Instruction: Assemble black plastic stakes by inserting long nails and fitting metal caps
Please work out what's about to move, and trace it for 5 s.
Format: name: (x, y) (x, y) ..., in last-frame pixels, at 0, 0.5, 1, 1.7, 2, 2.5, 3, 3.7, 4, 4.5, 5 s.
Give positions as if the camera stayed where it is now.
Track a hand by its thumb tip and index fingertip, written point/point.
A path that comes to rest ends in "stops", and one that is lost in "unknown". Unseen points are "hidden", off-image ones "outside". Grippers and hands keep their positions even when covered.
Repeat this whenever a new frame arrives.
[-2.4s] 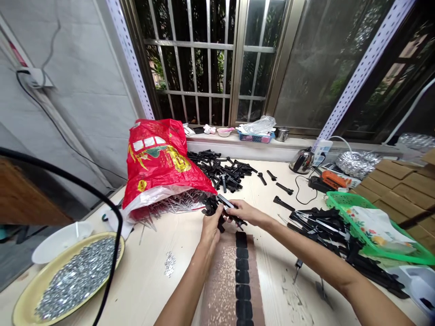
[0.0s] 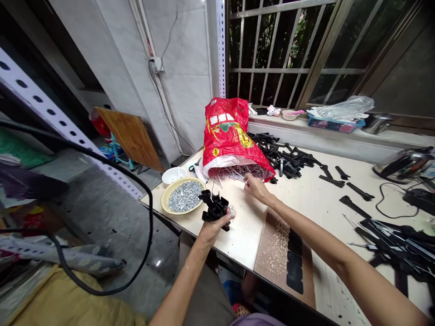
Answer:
bunch of black plastic stakes: (215, 207) (228, 209) (223, 206) (225, 202) (226, 202) (215, 203) (212, 200) (228, 200) (225, 202) (220, 204) (212, 194)
left hand: (234, 216)/(231, 213) (242, 220)/(239, 216) (238, 214)/(230, 209) (238, 211)/(236, 207) (239, 213)/(237, 209) (230, 210)/(227, 208) (224, 205)/(220, 204) (235, 212)/(232, 205) (232, 212)/(230, 204) (226, 211)/(223, 203) (224, 202)/(220, 200)
right hand: (247, 185)/(243, 178) (238, 192)/(236, 182) (246, 182)/(246, 184) (242, 185)/(242, 186) (238, 197)/(238, 198) (233, 177)/(233, 177) (235, 177)/(234, 174) (229, 172)/(230, 162) (222, 181)/(219, 172) (219, 178)/(221, 182) (232, 179)/(229, 168)

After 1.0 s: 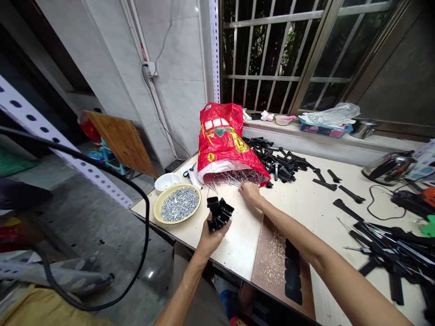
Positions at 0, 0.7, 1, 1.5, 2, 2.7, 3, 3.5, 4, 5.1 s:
bunch of black plastic stakes: (219, 214) (221, 209) (222, 209) (210, 210) (207, 207) (224, 208) (221, 209) (215, 212) (207, 201) (205, 207)
left hand: (234, 222)/(226, 217) (235, 219)/(232, 214) (236, 221)/(234, 216) (226, 218)/(224, 215) (220, 213)/(216, 211) (231, 220)/(228, 212) (229, 219)/(227, 211) (223, 219)/(219, 211) (220, 209)/(216, 207) (215, 215)/(211, 210)
right hand: (242, 187)/(242, 189) (238, 192)/(238, 193) (234, 204)/(235, 205) (229, 183)/(229, 183) (231, 182)/(230, 179) (225, 179)/(226, 169) (217, 189)/(215, 180) (215, 184)/(217, 188) (227, 185)/(225, 173) (215, 186)/(214, 187)

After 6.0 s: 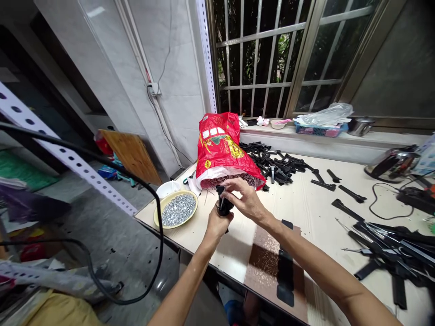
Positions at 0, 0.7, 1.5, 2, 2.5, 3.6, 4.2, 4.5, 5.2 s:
bunch of black plastic stakes: (224, 201) (234, 192) (256, 195) (274, 201) (269, 196) stops
black plastic stake with nail: hidden hidden hidden hidden (298, 229) (266, 240) (277, 242) (280, 242) (304, 249)
left hand: (233, 214)/(230, 206) (242, 196)/(236, 185) (256, 205)/(259, 191) (283, 202)/(290, 186) (245, 229)/(245, 218) (239, 227)/(240, 227) (246, 229)/(246, 225) (250, 229)/(250, 227) (273, 234)/(271, 231)
right hand: (225, 194)/(222, 186) (267, 193)/(270, 178) (295, 191)/(290, 187) (304, 195)/(297, 194) (289, 212)/(282, 206) (252, 233)/(249, 231) (259, 235)/(256, 233) (262, 236)/(260, 233) (288, 240)/(283, 238)

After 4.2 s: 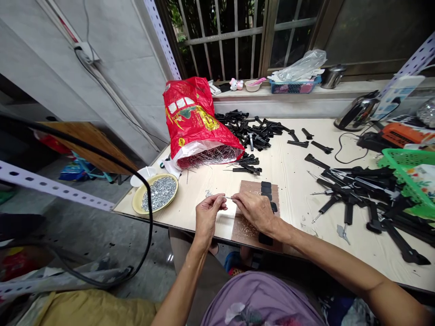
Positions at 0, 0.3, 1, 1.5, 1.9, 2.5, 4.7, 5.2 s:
black plastic stake with nail: (253, 203) (256, 202) (277, 203) (294, 222) (293, 217) (292, 209) hidden hidden
left hand: (223, 198)/(224, 195) (227, 197)/(228, 195) (249, 197)/(248, 195) (248, 198)/(243, 190) (248, 198)/(244, 190) (248, 198)/(244, 191) (218, 171)/(218, 169) (226, 186)/(227, 186)
right hand: (235, 201)/(234, 200) (238, 201)/(237, 199) (262, 199)/(259, 198) (276, 211)/(275, 215) unknown

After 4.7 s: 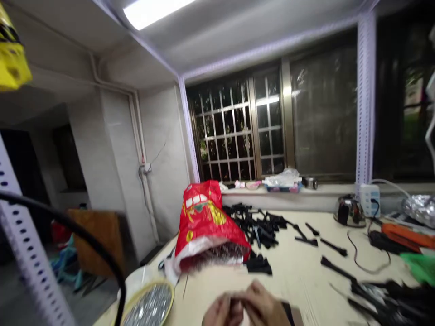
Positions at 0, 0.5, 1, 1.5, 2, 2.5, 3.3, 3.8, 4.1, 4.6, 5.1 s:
black plastic stake with nail: (265, 305) (273, 310) (291, 318) outside outside outside outside hidden hidden hidden hidden
black plastic stake with nail: hidden hidden hidden hidden hidden hidden hidden (263, 268) (272, 269) (271, 301) (251, 315)
left hand: (229, 274)/(229, 272) (238, 297)/(238, 298) (249, 303)/(250, 303) (271, 322)/(271, 319) outside/(268, 316) outside/(267, 317) outside/(266, 317) (220, 290)/(222, 286) (208, 308)/(212, 305) (211, 324)/(216, 322) (213, 309)/(214, 313)
right hand: (246, 302)/(232, 295) (255, 308)/(242, 296) (264, 310)/(263, 308) outside outside outside (328, 315)/outside (251, 270)/(254, 273) (263, 269)/(259, 268) (257, 301)/(249, 295) (231, 314)/(223, 310)

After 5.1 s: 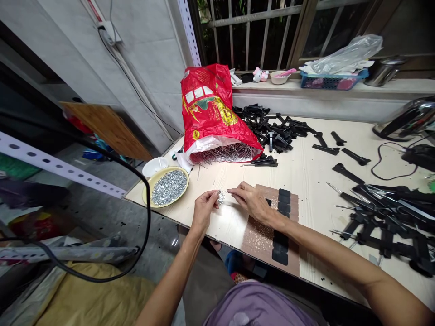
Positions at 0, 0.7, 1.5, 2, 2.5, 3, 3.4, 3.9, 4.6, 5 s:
black plastic stake with nail: (253, 198) (251, 200) (254, 208) (267, 210) (280, 212) (328, 210) (326, 212) (320, 240) (355, 233) hidden
left hand: (219, 192)/(220, 192) (211, 201)/(214, 199) (218, 202)/(219, 203) (235, 200)/(233, 199) (245, 199)/(243, 198) (273, 206)/(263, 194) (270, 207)/(261, 195) (270, 207)/(260, 194) (267, 208)/(260, 196) (213, 194)/(214, 191)
right hand: (235, 196)/(228, 193) (235, 198)/(229, 195) (236, 207)/(229, 203) (246, 204)/(244, 203) (255, 204)/(252, 203) (304, 200)/(301, 202) (305, 218)/(301, 223) (301, 235)/(298, 238) (298, 185)/(300, 186) (254, 166)/(254, 166)

